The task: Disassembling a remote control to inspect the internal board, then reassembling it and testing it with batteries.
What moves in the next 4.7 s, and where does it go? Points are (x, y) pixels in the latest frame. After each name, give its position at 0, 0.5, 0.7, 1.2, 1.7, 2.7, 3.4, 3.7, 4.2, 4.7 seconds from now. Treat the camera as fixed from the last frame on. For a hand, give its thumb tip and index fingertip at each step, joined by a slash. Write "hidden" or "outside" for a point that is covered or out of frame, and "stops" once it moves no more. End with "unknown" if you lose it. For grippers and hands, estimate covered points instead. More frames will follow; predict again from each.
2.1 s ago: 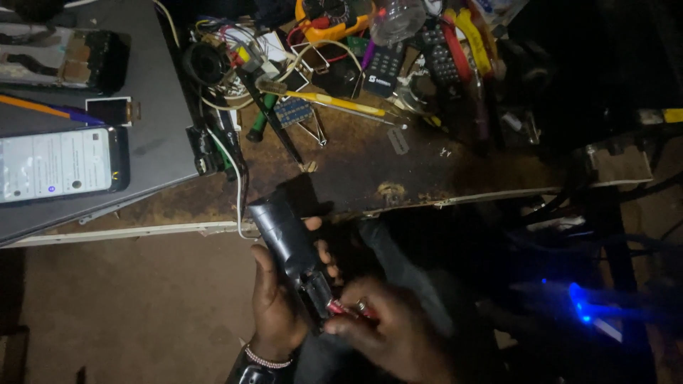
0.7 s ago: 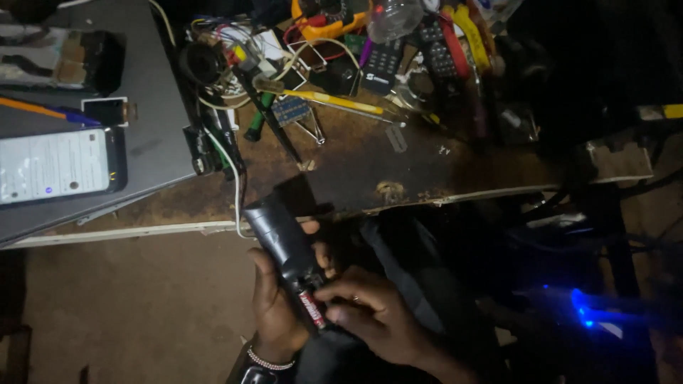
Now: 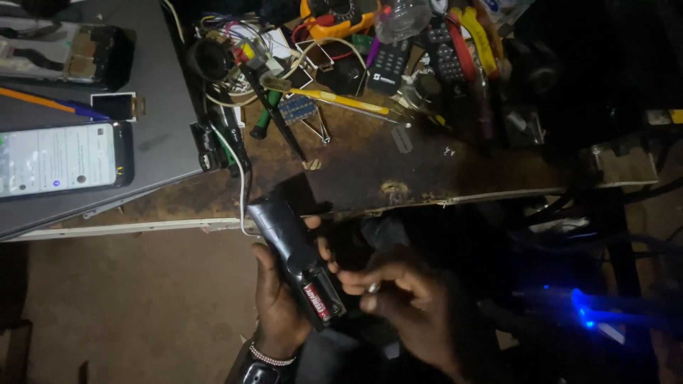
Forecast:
black remote control: (298, 261) (299, 264) (300, 266) (307, 266) (308, 255) (300, 250) (360, 254) (354, 246) (314, 273) (298, 263)
red battery: (372, 288) (355, 294) (348, 296) (333, 300) hidden hidden hidden hidden hidden hidden
smartphone with lit screen: (59, 159) (59, 159) (59, 159) (59, 159) (59, 159) (59, 159) (34, 172) (39, 175) (366, 201) (353, 249)
left hand: (254, 248)/(317, 220) (261, 248)/(317, 223) (262, 246)/(318, 229) (267, 247)/(320, 230) (288, 255)/(304, 223) (292, 248)/(312, 224) (319, 255)/(326, 230) (330, 261)/(333, 238) (336, 263)/(350, 253) (323, 252)/(315, 231)
right hand: (362, 303)/(361, 285) (320, 292)/(324, 279) (319, 303)/(316, 279) (346, 286)/(330, 275) (329, 308)/(334, 267) (330, 255)/(324, 240) (58, 216)/(18, 151) (62, 216)/(27, 146) (357, 250)/(388, 179) (382, 276)/(386, 216)

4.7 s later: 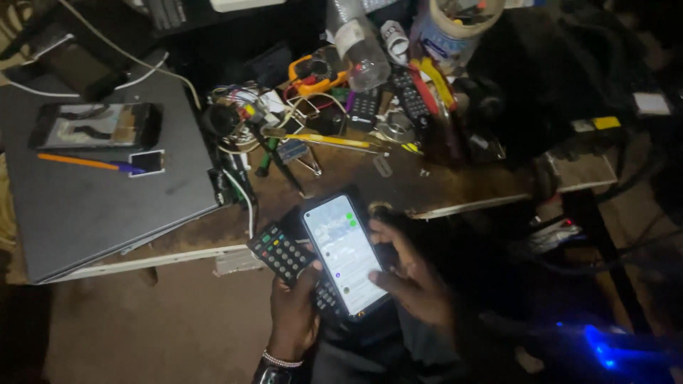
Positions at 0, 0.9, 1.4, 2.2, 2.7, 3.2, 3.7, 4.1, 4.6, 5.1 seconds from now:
black remote control: (300, 273) (306, 274) (314, 274) (320, 274) (326, 274) (324, 279) (348, 287) (355, 312) (348, 304) (333, 325)
smartphone with lit screen: (345, 255) (354, 261) (360, 262) (366, 261) (371, 261) (371, 266) (402, 267) (393, 280) (396, 298) (384, 336)
left hand: (320, 261)/(313, 246) (326, 263)/(320, 253) (334, 267)/(329, 256) (343, 267)/(336, 258) (347, 269)/(342, 257) (347, 274)/(339, 261) (346, 277)/(349, 260) (357, 317)/(353, 292) (354, 304)/(352, 283) (348, 323)/(341, 305)
right hand: (371, 275)/(371, 226) (381, 269)/(372, 237) (383, 281)/(374, 237) (394, 251)/(380, 239) (382, 253)/(391, 237) (392, 256)/(386, 240) (422, 251)/(401, 237) (416, 272)/(406, 248) (428, 281)/(396, 258) (419, 315)/(390, 294)

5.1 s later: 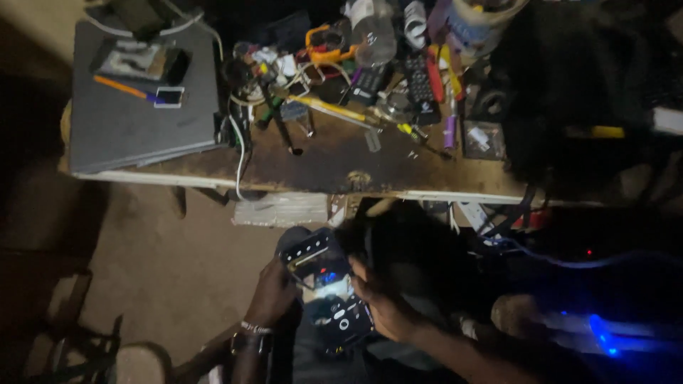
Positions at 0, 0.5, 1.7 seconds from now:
black remote control: (290, 272) (292, 248) hidden
smartphone with lit screen: (327, 290) (334, 281) (324, 305)
left hand: (303, 274)/(303, 258) (301, 267)/(296, 239) (313, 290)/(310, 271)
right hand: (360, 279)/(349, 261) (363, 268)/(350, 249) (354, 290)/(323, 269)

